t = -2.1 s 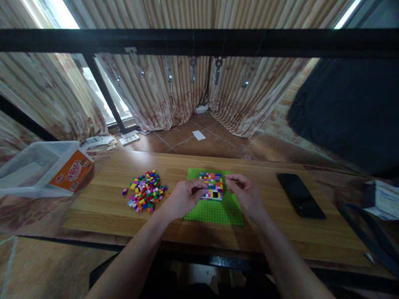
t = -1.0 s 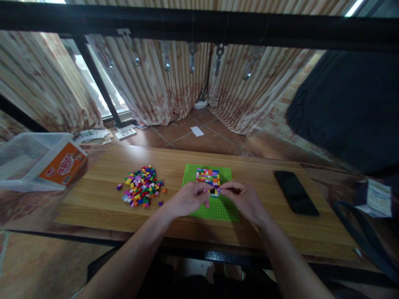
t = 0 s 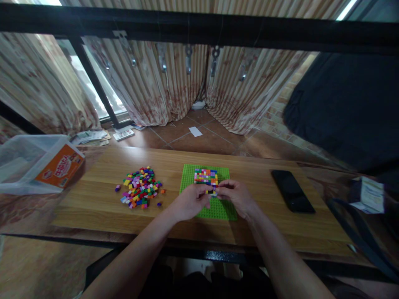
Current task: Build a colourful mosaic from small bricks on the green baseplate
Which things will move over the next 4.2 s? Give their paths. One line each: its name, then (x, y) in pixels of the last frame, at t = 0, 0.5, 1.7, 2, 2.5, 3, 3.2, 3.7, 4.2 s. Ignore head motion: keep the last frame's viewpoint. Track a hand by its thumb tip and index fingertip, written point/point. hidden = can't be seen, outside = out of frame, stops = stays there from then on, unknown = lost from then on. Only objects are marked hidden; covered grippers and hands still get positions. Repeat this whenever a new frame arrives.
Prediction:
small dark purple brick: (159, 203) hidden hidden hidden (207, 186) (224, 178) (212, 184) (209, 186) (213, 187)
left hand: (211, 196)/(218, 198) (201, 184)/(208, 182) (161, 190)/(167, 190) (160, 191)/(164, 194) (179, 183)/(183, 185) (193, 186)/(198, 190) (199, 193)/(205, 196) (205, 208)/(215, 199) (206, 209)/(217, 200)
right hand: (213, 189)/(218, 189) (231, 174)/(232, 180) (163, 206)/(160, 210) (184, 200)/(180, 199) (207, 188)/(205, 184) (223, 180)/(225, 177) (215, 185)/(214, 184) (212, 186)/(209, 186) (215, 183)/(216, 179)

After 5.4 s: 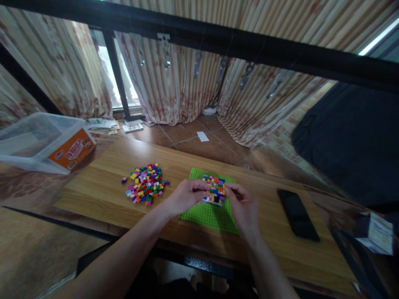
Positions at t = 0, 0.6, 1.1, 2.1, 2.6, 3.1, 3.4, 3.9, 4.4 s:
small orange brick: (209, 188) (219, 191) (216, 194) (217, 194) hidden hidden hidden hidden hidden
left hand: (209, 195)/(212, 193) (212, 198)/(214, 196) (212, 207)/(217, 211) (212, 208)/(218, 210) (201, 193)/(205, 195) (143, 165)/(146, 161) (150, 166)/(153, 162) (155, 170)/(160, 169) (166, 167)/(167, 167)
right hand: (226, 188)/(223, 187) (221, 190)/(218, 190) (217, 194)/(216, 194) (217, 191)/(221, 191) (223, 187)/(224, 190) (229, 187)/(228, 188) (227, 188)/(226, 189) (226, 188)/(226, 188) (228, 185)/(227, 186)

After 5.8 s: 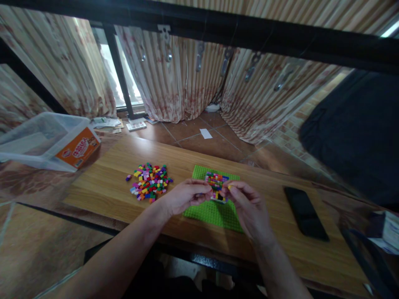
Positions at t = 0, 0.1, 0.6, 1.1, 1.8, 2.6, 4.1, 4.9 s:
small yellow brick: (229, 188) (237, 185) (236, 183) (222, 193) (222, 193) hidden hidden hidden
left hand: (214, 189)/(212, 193) (211, 187)/(208, 191) (207, 184)/(205, 193) (213, 194)/(211, 197) (211, 195)/(210, 198) (211, 194)/(210, 197) (213, 188)/(212, 197) (201, 181)/(208, 183)
right hand: (230, 189)/(229, 188) (237, 187)/(236, 185) (235, 186)/(232, 182) (225, 194)/(221, 195) (223, 192)/(226, 192) (231, 187)/(233, 188) (227, 190)/(227, 188) (222, 193)/(222, 193)

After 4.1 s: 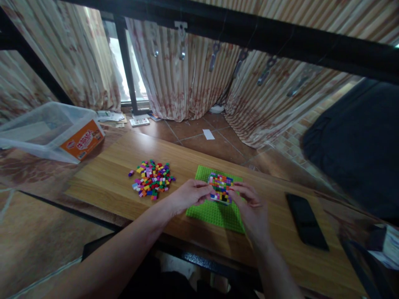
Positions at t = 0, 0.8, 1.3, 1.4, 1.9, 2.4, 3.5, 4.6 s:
small blue brick: hidden (200, 186) hidden hidden hidden (220, 194) stops
left hand: (217, 189)/(214, 198) (204, 181)/(211, 184) (208, 185)/(207, 182) (211, 183)/(207, 183) (217, 187)/(214, 194) (223, 192)/(219, 193) (218, 196)/(223, 203) (218, 197)/(225, 200)
right hand: (230, 192)/(230, 190) (224, 195)/(225, 195) (224, 194)/(230, 192) (224, 194)/(229, 193) (243, 188)/(243, 187) (218, 197)/(217, 190) (224, 197)/(223, 188) (224, 194)/(226, 192)

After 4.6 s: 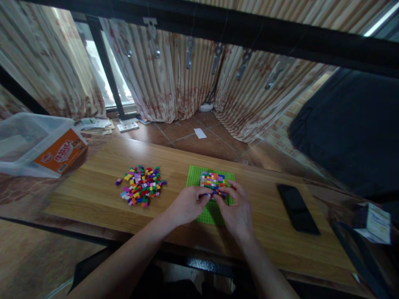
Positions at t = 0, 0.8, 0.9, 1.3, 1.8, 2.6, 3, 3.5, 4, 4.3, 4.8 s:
small green brick: hidden hidden hidden hidden hidden hidden hidden hidden hidden (195, 184) (204, 190)
right hand: (217, 193)/(219, 191) (215, 194)/(215, 191) (215, 193)/(215, 190) (217, 191)/(219, 185) (216, 189)/(221, 185) (223, 187)/(223, 186) (217, 192)/(216, 191) (217, 192)/(216, 190) (223, 186)/(222, 185) (217, 186)/(214, 183) (208, 193)/(203, 186)

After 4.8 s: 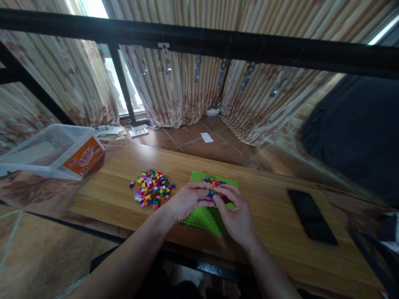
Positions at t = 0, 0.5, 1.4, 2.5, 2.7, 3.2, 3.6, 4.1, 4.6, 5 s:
small green brick: (212, 194) (226, 192) (223, 206) (222, 203) (222, 203) hidden hidden hidden hidden hidden
small violet brick: (209, 198) (211, 196) (204, 203) (204, 204) (204, 202) (206, 200) (212, 194) (219, 197) (223, 199) (220, 201)
left hand: (214, 192)/(216, 190) (214, 193)/(217, 190) (211, 196)/(209, 205) (209, 196)/(209, 205) (210, 196)/(209, 205) (211, 193)/(212, 204) (215, 194)/(216, 194) (221, 198)/(220, 194) (210, 201)/(213, 202) (213, 214)/(221, 211)
right hand: (216, 196)/(211, 190) (228, 190)/(224, 191) (224, 206)/(224, 208) (223, 202)/(225, 206) (224, 202)/(226, 204) (221, 198)/(225, 204) (223, 197)/(223, 198) (220, 200)/(218, 201) (226, 201)/(221, 201) (223, 204)/(219, 204)

